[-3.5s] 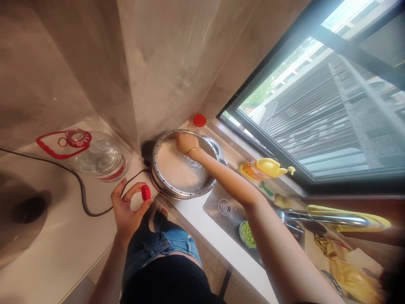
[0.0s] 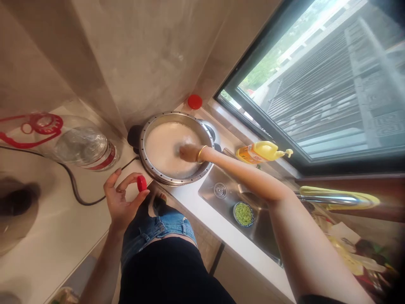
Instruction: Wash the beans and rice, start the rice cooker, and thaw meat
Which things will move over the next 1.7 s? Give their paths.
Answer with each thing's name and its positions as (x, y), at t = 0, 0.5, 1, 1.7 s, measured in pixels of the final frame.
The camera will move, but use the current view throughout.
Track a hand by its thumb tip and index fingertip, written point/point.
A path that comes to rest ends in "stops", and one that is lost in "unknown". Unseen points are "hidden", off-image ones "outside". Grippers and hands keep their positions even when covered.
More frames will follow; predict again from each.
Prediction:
red bottle cap: (142, 183) (148, 183) (151, 179) (150, 172)
left hand: (149, 190)/(122, 173) (154, 189)/(128, 171) (157, 187)/(133, 170) (157, 181)/(132, 160)

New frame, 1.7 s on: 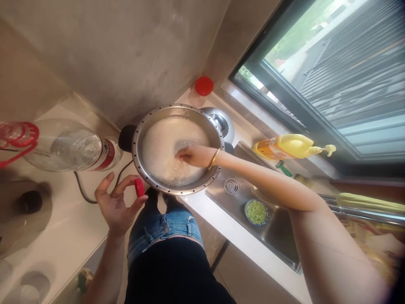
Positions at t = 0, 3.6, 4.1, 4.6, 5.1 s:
red bottle cap: (139, 187) (48, 182) (47, 138) (46, 106) (171, 153)
large clear water bottle with red handle: (71, 147) hidden (37, 157) stops
right hand: (185, 159)/(176, 162) outside/(28, 205) unknown

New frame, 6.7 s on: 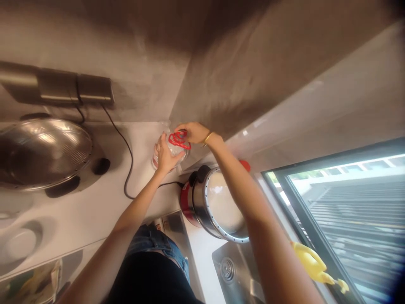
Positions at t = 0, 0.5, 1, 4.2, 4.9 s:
domed steel pot lid: hidden hidden hidden (258, 204) (297, 209)
left hand: (183, 153)/(166, 133) (182, 154)/(165, 135) (180, 157)/(160, 139) (173, 221)/(167, 214) (194, 234)/(186, 224)
right hand: (181, 138)/(174, 134) (175, 136)/(185, 131) (204, 145)/(208, 138) (253, 201)/(250, 205) (331, 215)/(330, 221)

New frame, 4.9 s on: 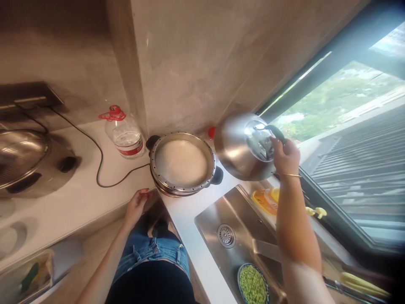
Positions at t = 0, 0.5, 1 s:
domed steel pot lid: (246, 147) (178, 158) (178, 158)
left hand: (147, 193)/(148, 190) (137, 192)/(141, 188) (135, 192)/(139, 188)
right hand: (270, 140)/(270, 146) (195, 143)/(197, 146) (193, 144)/(197, 147)

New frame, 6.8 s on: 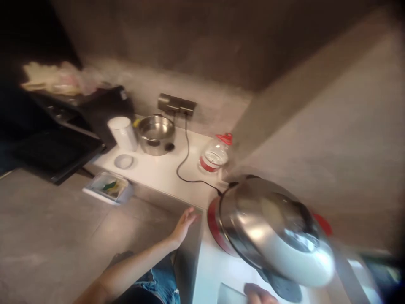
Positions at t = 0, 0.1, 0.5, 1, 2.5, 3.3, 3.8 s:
left hand: (195, 214)/(196, 209) (170, 221)/(177, 215) outside outside outside outside outside

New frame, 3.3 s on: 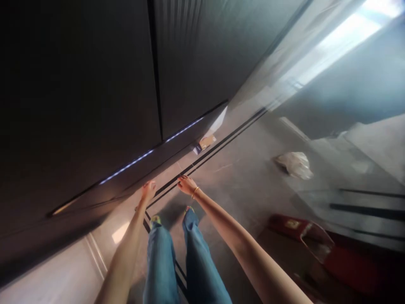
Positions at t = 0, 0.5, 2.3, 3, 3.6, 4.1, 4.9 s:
freezer drawer: (149, 173) (164, 172) (185, 198) stops
white plastic food bag: hidden hidden (183, 189) (181, 189) (159, 203) (162, 199) hidden
clear bag of frozen meat: hidden hidden (179, 177) (179, 177) (179, 177) (178, 180) (182, 185)
left hand: (154, 186)/(156, 184) (153, 177)/(151, 177) (190, 234)/(189, 232) (187, 209)/(186, 207) (160, 208)/(150, 209) (173, 197)/(163, 193) (166, 208)/(167, 207)
right hand: (177, 184)/(176, 183) (168, 163)/(170, 160) (192, 184)/(192, 183) (184, 189)/(187, 190) (163, 205)/(163, 204) (181, 187)/(182, 190) (184, 192)/(178, 196)

